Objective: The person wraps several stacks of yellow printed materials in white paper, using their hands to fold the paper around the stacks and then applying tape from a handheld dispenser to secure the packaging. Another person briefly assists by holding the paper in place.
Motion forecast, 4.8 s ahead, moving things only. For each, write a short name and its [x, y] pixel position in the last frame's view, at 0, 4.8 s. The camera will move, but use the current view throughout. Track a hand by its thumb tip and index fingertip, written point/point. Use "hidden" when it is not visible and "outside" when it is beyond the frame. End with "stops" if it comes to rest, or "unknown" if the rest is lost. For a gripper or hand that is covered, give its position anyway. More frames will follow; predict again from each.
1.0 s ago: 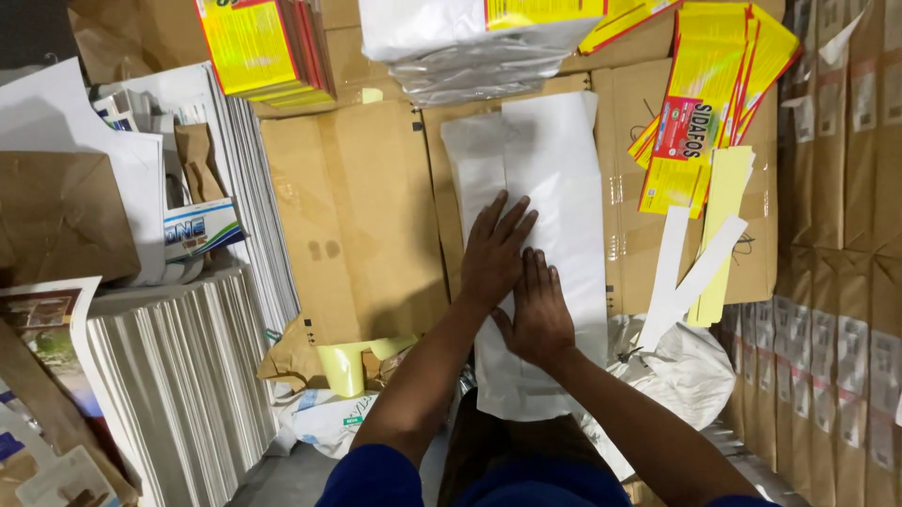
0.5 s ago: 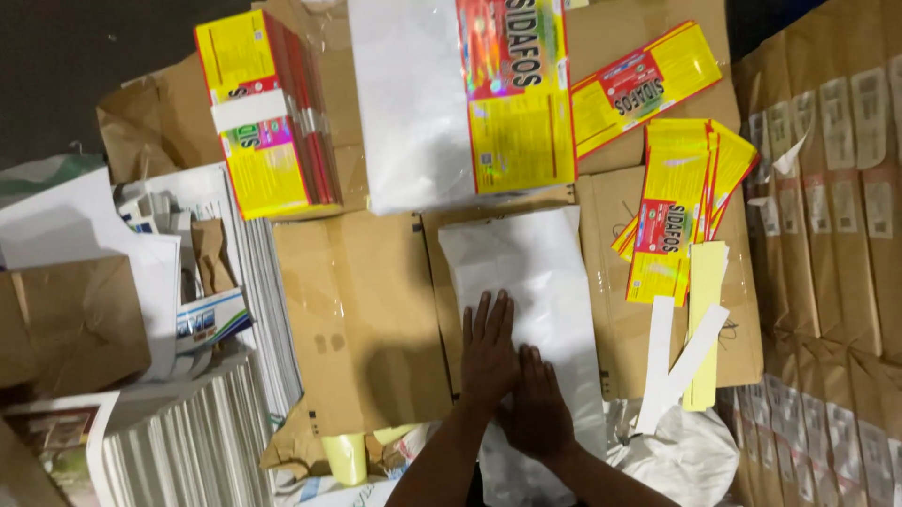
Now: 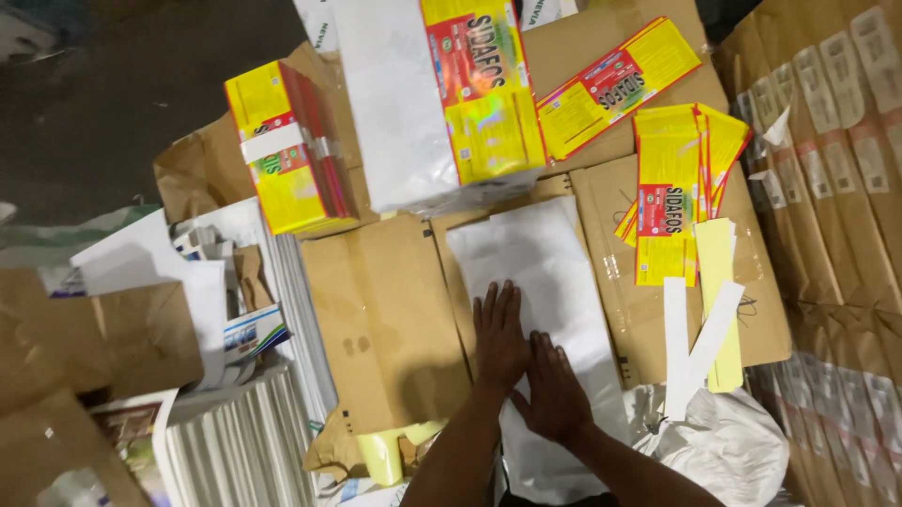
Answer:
left hand: [525, 333]/[513, 292] outside

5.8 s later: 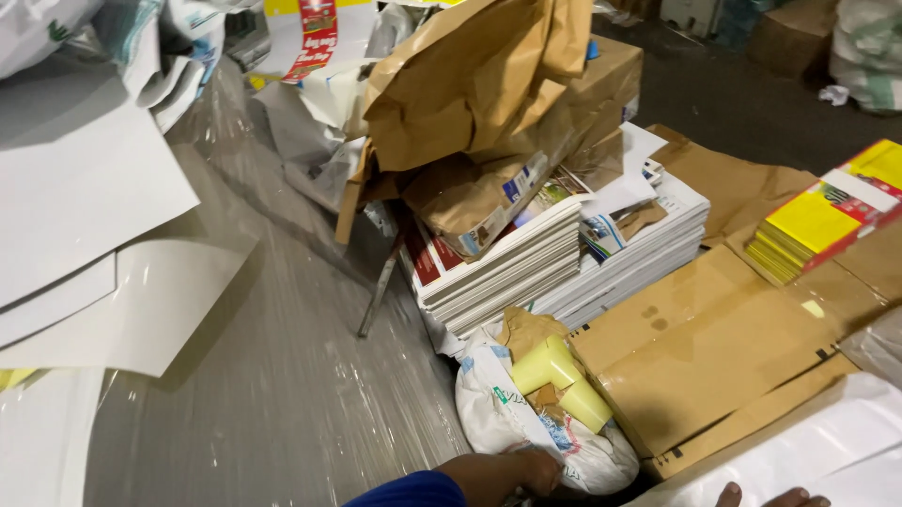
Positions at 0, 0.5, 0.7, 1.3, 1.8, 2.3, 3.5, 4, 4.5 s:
left hand: [535, 504]/[534, 490] outside/[550, 501] [540, 506]/[540, 500] outside/[546, 497] [533, 506]/[538, 497] [541, 505]/[547, 493] outside [804, 506]/[839, 499] outside/[835, 496]
right hand: [728, 475]/[792, 473] [734, 497]/[809, 506] [737, 496]/[813, 505] [734, 497]/outside [729, 498]/[803, 506] [726, 494]/[800, 503] outside/[796, 500] outside unknown

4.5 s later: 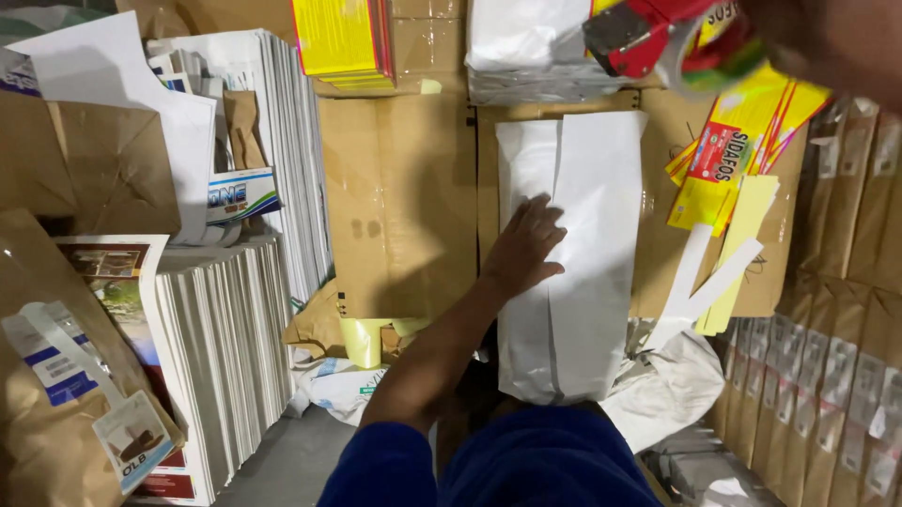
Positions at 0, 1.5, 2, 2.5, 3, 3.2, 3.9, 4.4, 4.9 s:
red handheld tape dispenser: hidden [553, 238] [550, 245] [544, 284] [555, 277] [556, 288] [558, 374] [571, 375] [569, 377]
left hand: [560, 269]/[563, 224] [548, 281]/[544, 187] [523, 287]/[552, 187] [523, 236]/[554, 180] [549, 237]/[551, 174] [549, 235]/[550, 171] [569, 314]/[582, 260] [560, 317]/[571, 274] [561, 317]/[573, 271]

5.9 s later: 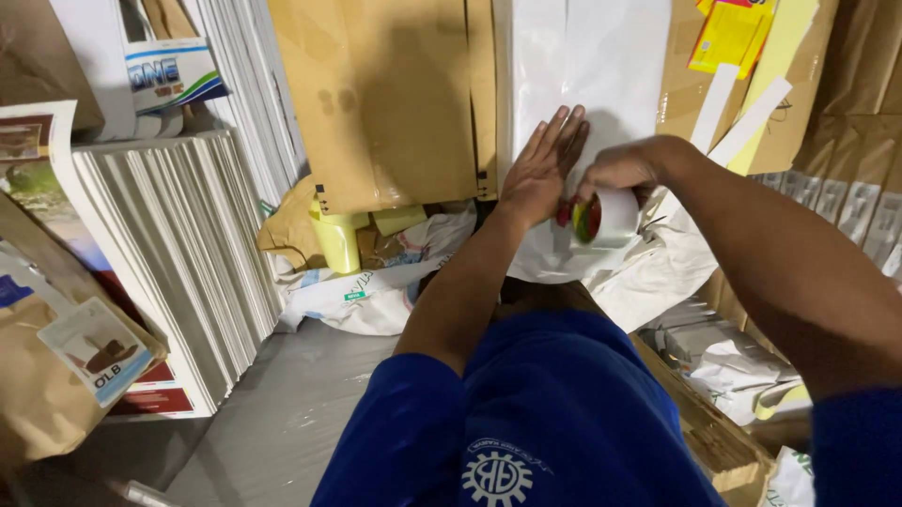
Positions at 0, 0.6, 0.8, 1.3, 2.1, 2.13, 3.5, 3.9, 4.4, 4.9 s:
red handheld tape dispenser: [599, 218] [587, 211] [581, 217] [625, 223] [627, 110] [623, 107] [560, 170] [575, 155] [572, 166] [585, 147]
left hand: [567, 191]/[584, 123] [570, 195]/[584, 123] [568, 201]/[583, 127] [588, 197]/[586, 108] outside/[551, 31] outside/[551, 29] [562, 116]/[580, 36] [557, 129]/[582, 39] [556, 127]/[578, 49] [558, 130]/[580, 40]
right hand: [579, 206]/[577, 215] [569, 196]/[564, 213] [564, 202]/[567, 214] [621, 184]/[601, 198] [666, 101]/[634, 92] [664, 96]/[634, 86] [559, 177]/[557, 167] [552, 140]/[550, 136] [553, 143]/[550, 149] [556, 135]/[544, 141]

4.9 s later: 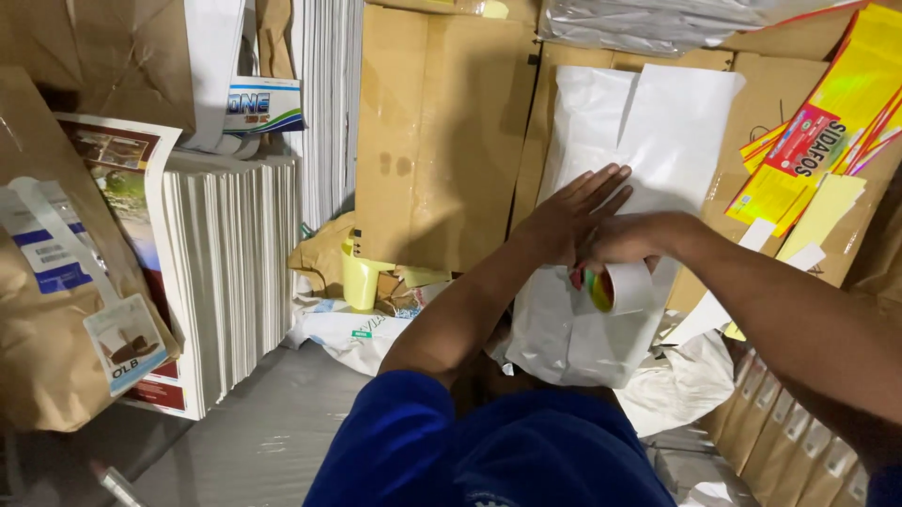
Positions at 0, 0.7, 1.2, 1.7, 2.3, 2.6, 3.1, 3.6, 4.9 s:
white paper-wrapped package: [617, 223] [617, 223] [617, 223] [633, 221] [642, 206] [639, 195] [641, 183] [631, 197] [666, 178]
red handheld tape dispenser: [612, 284] [568, 352] [456, 202] [466, 170] stops
left hand: [590, 258]/[627, 187] [574, 243]/[615, 187] [575, 353]/[590, 317] [565, 252]/[574, 232] [529, 95]/[541, 89] [542, 93]/[557, 73] [577, 118]/[560, 75] [559, 152]/[553, 120] [724, 82]/[681, 66]
right hand: [586, 269]/[574, 265] [569, 258]/[549, 261] [471, 206]/[471, 182] [713, 169]/[757, 137] [802, 42]/[758, 46] outside/[736, 63] [747, 159]/[728, 124] [693, 154]/[700, 120] [779, 129]/[746, 101]

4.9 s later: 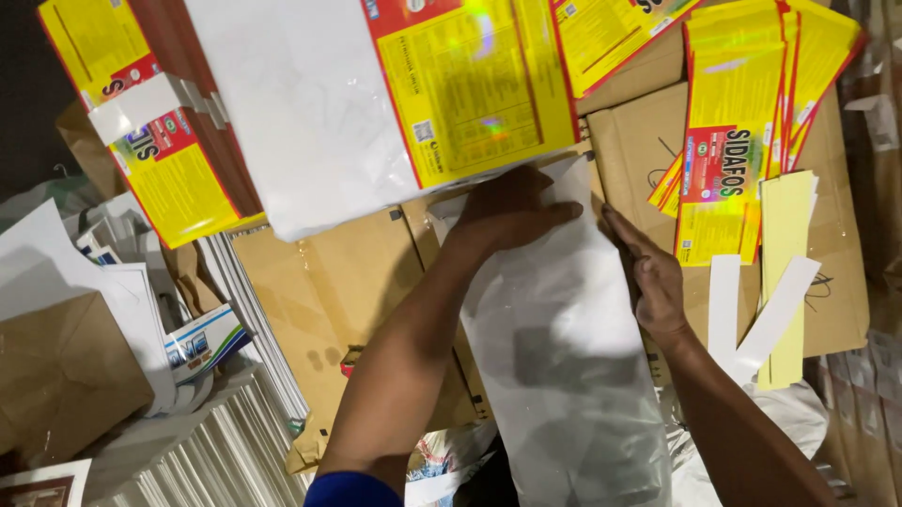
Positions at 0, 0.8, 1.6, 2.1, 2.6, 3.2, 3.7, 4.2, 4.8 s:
white paper-wrapped package: [557, 345] [561, 367] [554, 358] stops
left hand: [579, 213]/[540, 194] [565, 205]/[540, 178] [479, 306]/[467, 271] [485, 283]/[485, 271] [486, 294]/[482, 270] [488, 285]/[480, 263] [497, 277]/[487, 242] [497, 266]/[477, 243] [530, 315]/[503, 266]
right hand: [651, 259]/[618, 212] [569, 283]/[559, 249] [578, 283]/[566, 260] [562, 279]/[554, 268] [551, 281]/[545, 234] [546, 293]/[540, 258] [541, 264]/[548, 239] [526, 254]/[539, 215] [520, 247]/[516, 187]

